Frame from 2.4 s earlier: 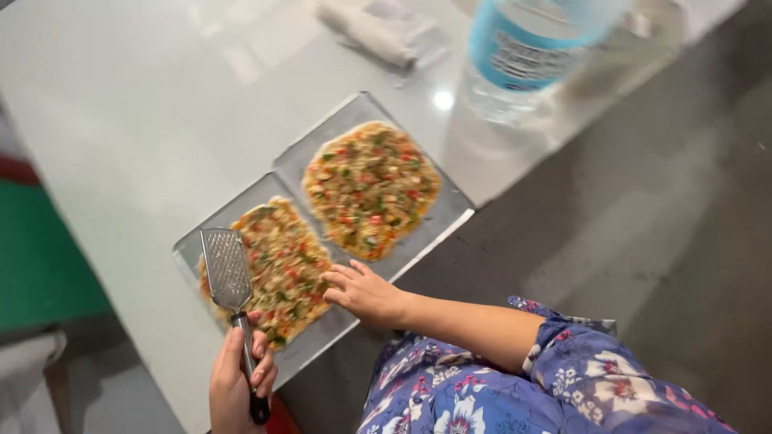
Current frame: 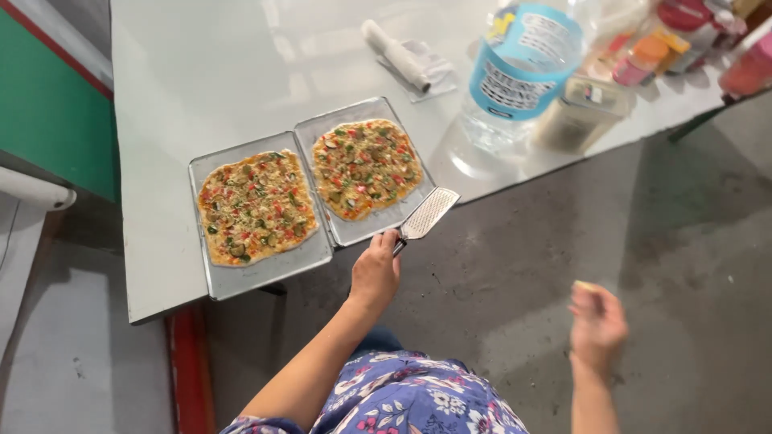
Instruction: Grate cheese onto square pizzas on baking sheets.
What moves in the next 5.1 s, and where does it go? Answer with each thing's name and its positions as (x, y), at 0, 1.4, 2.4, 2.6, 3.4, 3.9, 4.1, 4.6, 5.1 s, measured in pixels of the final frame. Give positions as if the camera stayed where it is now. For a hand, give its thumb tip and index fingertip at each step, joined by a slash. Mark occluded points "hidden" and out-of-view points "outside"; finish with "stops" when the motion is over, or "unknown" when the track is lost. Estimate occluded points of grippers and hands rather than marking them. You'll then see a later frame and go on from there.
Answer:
metal hand grater with black handle: (413, 229) (338, 157) (319, 122) (310, 118) (311, 112) (318, 102) (321, 101) (335, 100) (370, 108)
small piece of cheese: (584, 287) (337, 143) (333, 72) (330, 72) (318, 73) (339, 57) (326, 71) (346, 86) (368, 102)
left hand: (400, 258)/(397, 238) (343, 176)/(351, 163) (323, 138)/(328, 124) (316, 133)/(321, 120) (315, 128)/(322, 116) (322, 117)/(329, 103) (325, 115)/(330, 107) (337, 113)/(344, 98) (365, 125)/(378, 111)
right hand: (589, 298)/(592, 293) (336, 151)/(335, 132) (327, 84)/(334, 71) (311, 110)/(313, 93) (314, 85)/(318, 68) (330, 65)/(338, 50) (319, 85)/(322, 69) (336, 93)/(341, 76) (370, 97)/(371, 87)

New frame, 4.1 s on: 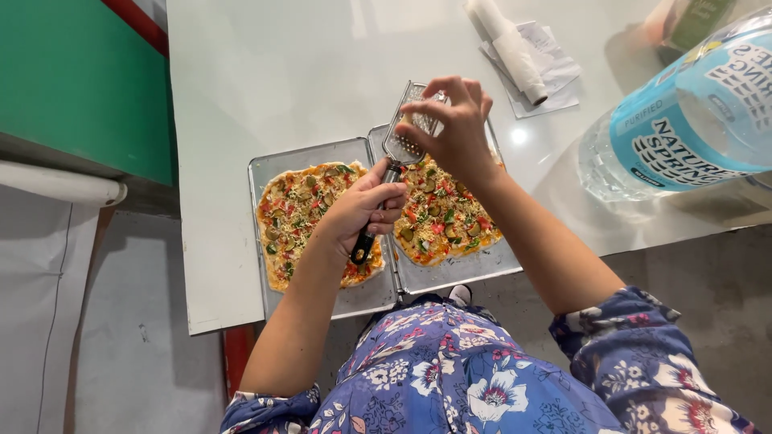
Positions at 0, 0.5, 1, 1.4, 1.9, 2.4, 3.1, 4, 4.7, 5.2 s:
metal hand grater with black handle: (397, 162) (419, 168) (465, 193) (470, 215) (467, 238) (468, 234) (301, 266) (206, 251) (236, 234) (244, 219)
small piece of cheese: (409, 119) (436, 149) (464, 180) (487, 206) (513, 192) (512, 192) hidden hidden hidden hidden
left hand: (402, 189)/(406, 164) (421, 196)/(428, 159) (460, 226)/(473, 189) (460, 243)/(470, 209) (461, 264)/(478, 234) (461, 258)/(477, 230) (306, 296)/(315, 257) (215, 274)/(224, 245) (244, 252)/(253, 228) (251, 238)/(261, 215)
right hand: (396, 137)/(405, 116) (420, 156)/(430, 134) (469, 179)/(475, 169) (486, 209)/(492, 197) (507, 193)/(517, 191) (502, 198)/(516, 183) (308, 246)/(316, 238) (212, 227)/(221, 219) (249, 169)/(257, 163) (261, 165)/(267, 158)

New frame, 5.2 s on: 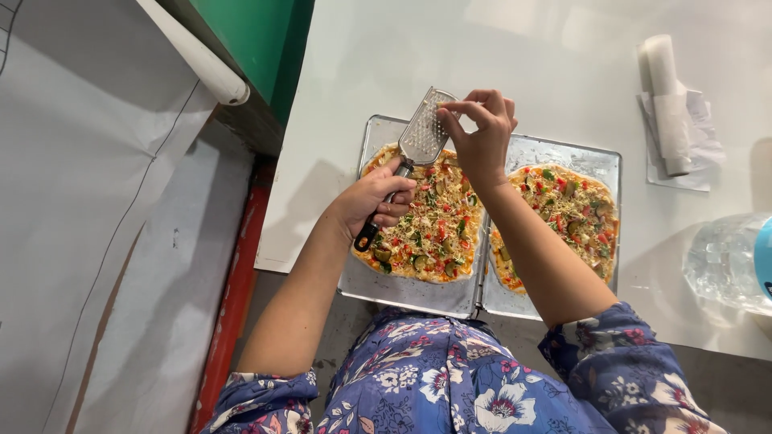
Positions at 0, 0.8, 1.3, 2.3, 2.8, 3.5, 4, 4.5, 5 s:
metal hand grater with black handle: (408, 162) (394, 170) (371, 179) (342, 237) (351, 237) (411, 242) (443, 256) stops
small piece of cheese: hidden (421, 119) (386, 146) hidden hidden (429, 200) (464, 226) hidden hidden
left hand: (412, 183)/(420, 165) (391, 192)/(395, 167) (376, 201)/(381, 185) (346, 260)/(353, 243) (353, 259)/(361, 242) (410, 268)/(420, 251) (440, 279)/(454, 257) stops
right hand: (437, 115)/(445, 111) (422, 129)/(424, 117) (388, 160)/(395, 151) (358, 197)/(361, 191) (360, 214)/(370, 211) (431, 223)/(437, 215) (471, 244)/(472, 232) (470, 255)/(471, 235) (466, 259)/(467, 244)

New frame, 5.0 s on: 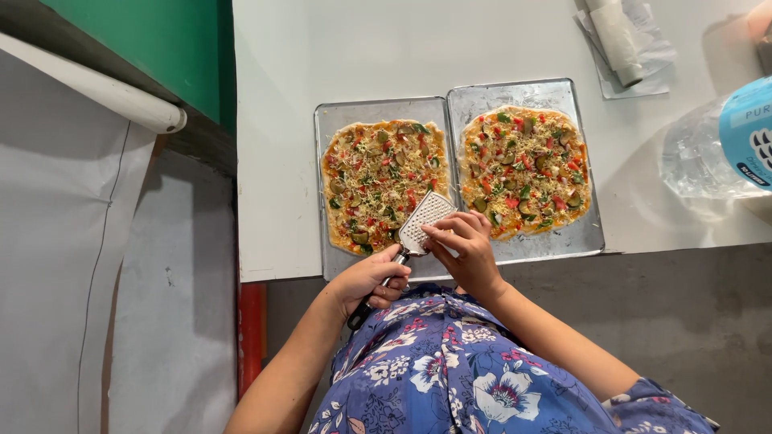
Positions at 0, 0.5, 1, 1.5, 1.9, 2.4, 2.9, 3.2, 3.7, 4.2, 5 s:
metal hand grater with black handle: (407, 248) (398, 250) (398, 249) (398, 258) (396, 255) (397, 237) (403, 249) (408, 215) (407, 174) (404, 187) (348, 231)
left hand: (406, 271)/(417, 250) (399, 273)/(411, 249) (399, 273)/(410, 249) (398, 281)/(410, 259) (394, 278)/(405, 255) (394, 253)/(407, 236) (400, 263)/(412, 253) (408, 237)/(421, 217) (410, 191)/(414, 182) (406, 206)/(415, 192) (347, 252)/(337, 245)
right hand: (426, 244)/(421, 229) (417, 235)/(429, 220) (420, 226)/(428, 222) (418, 232)/(445, 197) (430, 211)/(453, 186) (439, 199)/(446, 201) (433, 225)/(436, 201) (429, 186)/(450, 151) (420, 144)/(446, 100) (422, 155)/(446, 110) (383, 208)/(372, 198)

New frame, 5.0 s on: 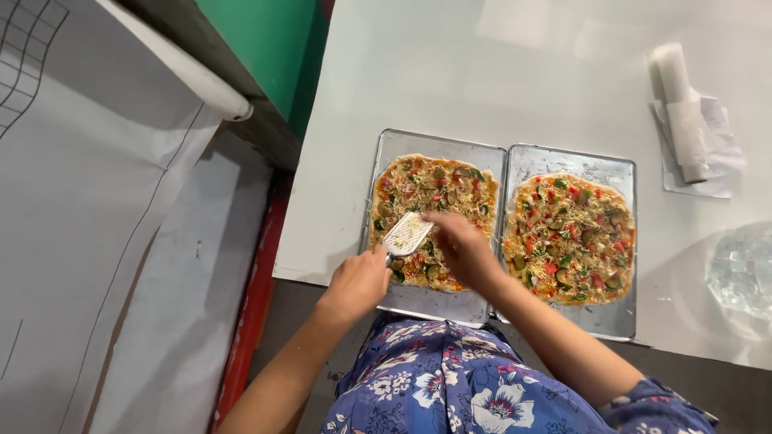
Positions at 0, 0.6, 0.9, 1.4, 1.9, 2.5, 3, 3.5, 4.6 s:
metal hand grater with black handle: (392, 251) (369, 297) (393, 299) (402, 282) (365, 263) (359, 243) hidden hidden outside
left hand: (386, 270)/(378, 261) (357, 313)/(347, 309) (381, 314)/(374, 307) (393, 307)/(387, 299) (370, 293)/(369, 277) (350, 250)/(350, 226) unknown
right hand: (432, 238)/(424, 226) (419, 291)/(394, 259) (460, 293)/(432, 260) (465, 294)/(440, 261) (440, 262)/(424, 229) (441, 265)/(436, 223) unknown

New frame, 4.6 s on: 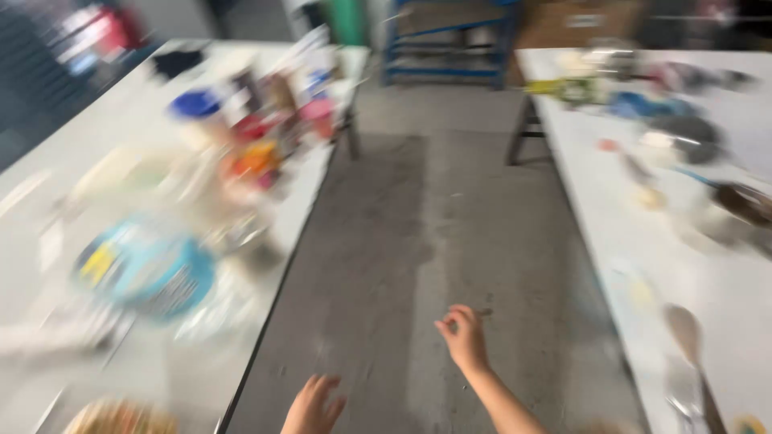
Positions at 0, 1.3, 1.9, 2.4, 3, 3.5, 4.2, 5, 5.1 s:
baking sheet with rounder pizza: (121, 418) (151, 410) (155, 404) (124, 415) (100, 427) (127, 401) (108, 302) (102, 399) (97, 392)
left hand: (341, 401)/(333, 384) outside outside outside outside outside outside outside outside
right hand: (441, 325)/(452, 328) (241, 376)/(239, 351) (228, 354)/(244, 348) (214, 377)/(213, 374) (185, 384)/(178, 387) (220, 363)/(209, 360) (224, 288)/(208, 282) (186, 355)/(177, 361) (182, 348)/(174, 355)

